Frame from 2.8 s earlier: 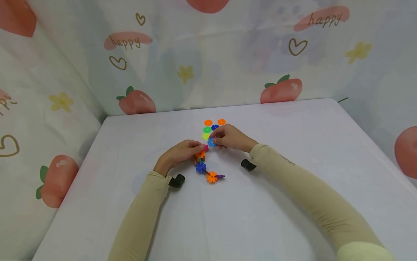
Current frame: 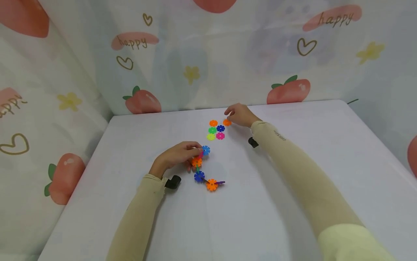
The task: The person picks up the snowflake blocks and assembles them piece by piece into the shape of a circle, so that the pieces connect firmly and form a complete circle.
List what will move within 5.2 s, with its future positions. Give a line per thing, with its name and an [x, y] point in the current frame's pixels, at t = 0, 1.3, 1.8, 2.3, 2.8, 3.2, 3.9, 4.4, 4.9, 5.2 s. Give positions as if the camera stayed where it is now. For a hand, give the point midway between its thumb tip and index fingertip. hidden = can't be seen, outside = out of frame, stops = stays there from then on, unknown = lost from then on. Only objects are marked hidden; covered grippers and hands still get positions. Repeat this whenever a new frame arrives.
orange snowflake block: [227, 123] [224, 127] [218, 135] [212, 146] [207, 153] stops
right hand: [234, 117] [232, 127] [227, 137] [221, 148] [215, 154] [213, 156] [220, 141] [226, 120] [227, 126] [228, 128]

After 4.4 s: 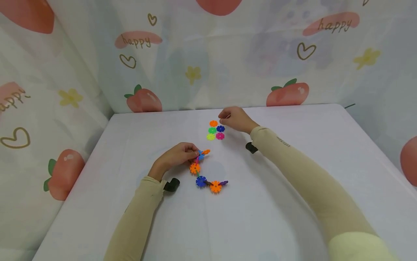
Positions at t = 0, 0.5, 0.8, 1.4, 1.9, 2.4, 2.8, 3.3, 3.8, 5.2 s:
dark blue snowflake block: [221, 128] [220, 128] [220, 129] [220, 129] [222, 129] [217, 138] [212, 145] [211, 145] [210, 146] [210, 154]
left hand: [207, 155] [207, 155] [207, 155] [206, 155] [206, 154] [206, 154] [206, 154] [206, 154] [205, 154] [216, 152]
right hand: [226, 120] [227, 126] [228, 128] [228, 129] [231, 127] [225, 137] [220, 143] [218, 143] [217, 144] [220, 147]

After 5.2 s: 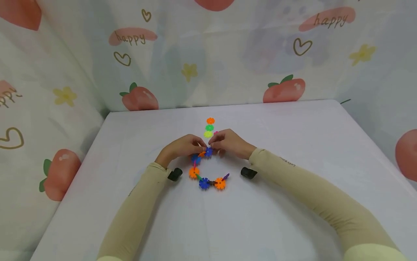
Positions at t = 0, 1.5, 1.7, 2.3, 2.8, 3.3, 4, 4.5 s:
light blue snowflake block: [196, 159] [186, 170] stops
orange snowflake block: [202, 154] [190, 161] [190, 161] [189, 161] stops
dark blue snowflake block: [208, 152] [195, 156] stops
pink snowflake block: [216, 133] [217, 135] [213, 139] [206, 152] [201, 154] [200, 154] stops
left hand: [213, 150] [200, 157] stops
right hand: [218, 145] [225, 136] [223, 140] [215, 154] [211, 156] [209, 156] [207, 155] [215, 134]

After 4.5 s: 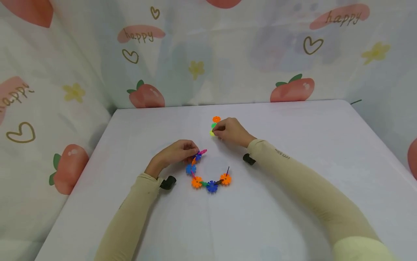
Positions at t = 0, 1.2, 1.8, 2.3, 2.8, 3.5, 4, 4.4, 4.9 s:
dark blue snowflake block: [198, 156] [196, 161] stops
orange snowflake block: [216, 119] [216, 120] [223, 123] [220, 134] [214, 145] [206, 153] stops
right hand: [221, 133] [226, 119] [231, 121] [228, 132] [222, 144] [215, 151] [213, 152] [215, 143] [222, 130]

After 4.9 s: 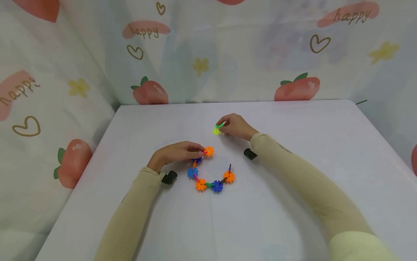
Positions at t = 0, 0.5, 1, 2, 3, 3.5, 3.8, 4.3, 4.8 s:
light blue snowflake block: [193, 173] [192, 173] [192, 174] [193, 174] [193, 174] [195, 175] [196, 174] [193, 179] [194, 187]
orange snowflake block: [195, 165] [194, 165] [194, 165] [194, 165] [194, 165] [196, 166] [196, 166] [194, 170] [191, 179]
dark blue snowflake block: [198, 159] [198, 160] [197, 159] [196, 159] [196, 160] [197, 159] [197, 158] [194, 163] [189, 172]
pink snowflake block: [203, 154] [203, 154] [202, 153] [201, 153] [201, 154] [202, 154] [202, 153] [198, 158] [191, 165]
orange snowflake block: [208, 152] [209, 151] [208, 151] [207, 150] [206, 151] [208, 150] [208, 149] [203, 155] [196, 160]
yellow snowflake block: [216, 131] [217, 131] [221, 133] [216, 150] [212, 150] [213, 149] [213, 148] [210, 153] [203, 156]
right hand: [226, 128] [225, 132] [229, 133] [226, 152] [225, 153] [223, 151] [224, 150] [225, 139] [226, 123]

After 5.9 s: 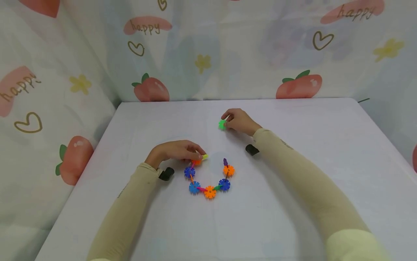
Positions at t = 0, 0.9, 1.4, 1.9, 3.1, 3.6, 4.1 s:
green snowflake block: [223, 125] [217, 144] [216, 149] [212, 152] [208, 155] [208, 156] [210, 158]
right hand: [231, 123] [226, 141] [224, 147] [221, 149] [217, 154] [233, 158] [229, 164]

